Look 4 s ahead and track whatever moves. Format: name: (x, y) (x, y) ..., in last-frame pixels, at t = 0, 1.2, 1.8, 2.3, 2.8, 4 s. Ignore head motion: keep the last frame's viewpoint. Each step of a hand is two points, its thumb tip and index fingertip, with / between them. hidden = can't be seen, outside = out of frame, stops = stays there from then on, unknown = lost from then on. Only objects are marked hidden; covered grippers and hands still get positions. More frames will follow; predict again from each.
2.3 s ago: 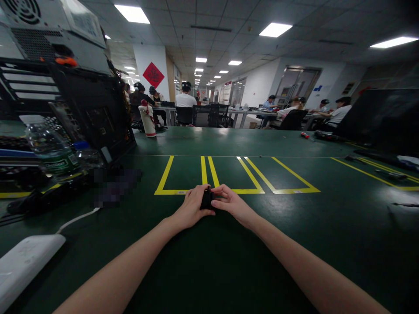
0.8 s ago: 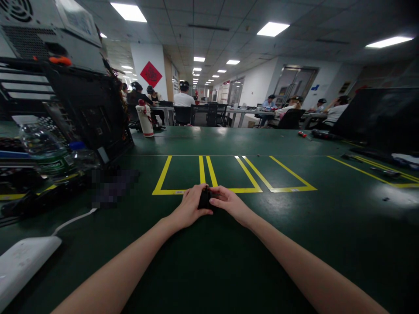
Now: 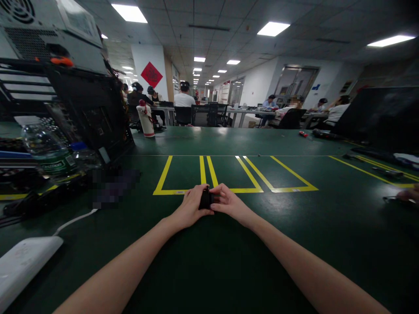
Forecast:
small black housing: (204, 200) (205, 199) (205, 199) (205, 199) (200, 196) (129, 170)
left hand: (213, 213)/(211, 187) (213, 211)/(210, 186) (213, 211)/(210, 186) (213, 210)/(210, 186) (209, 206)/(203, 185) (150, 177)/(137, 155)
right hand: (213, 208)/(213, 194) (213, 208)/(211, 193) (213, 205)/(210, 192) (213, 206)/(209, 191) (223, 197)/(219, 187) outside

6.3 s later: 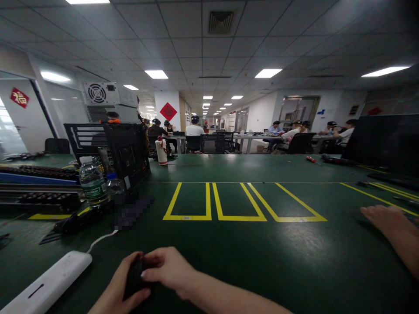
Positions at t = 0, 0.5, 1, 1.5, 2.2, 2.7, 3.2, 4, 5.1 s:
black screw-on ring: (142, 270) (212, 220) (211, 223) stops
right hand: (139, 284)/(140, 261) (214, 224)/(212, 212) (214, 222)/(211, 215) (214, 222)/(212, 218) (212, 224)/(211, 217) (214, 229)/(214, 221) (214, 229)/(214, 220) (215, 225)/(214, 221) (215, 228)/(214, 220)

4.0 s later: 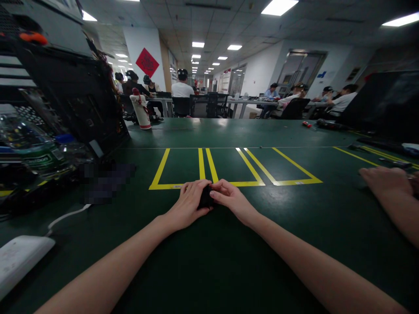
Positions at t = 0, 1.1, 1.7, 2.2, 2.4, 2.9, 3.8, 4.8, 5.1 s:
right hand: (213, 195)/(212, 190) (213, 198)/(212, 189) (213, 199)/(212, 190) (214, 203)/(213, 190) (213, 198)/(212, 190) (214, 199)/(213, 190) (211, 197)/(209, 189) (212, 196)/(210, 189) (212, 203)/(211, 190)

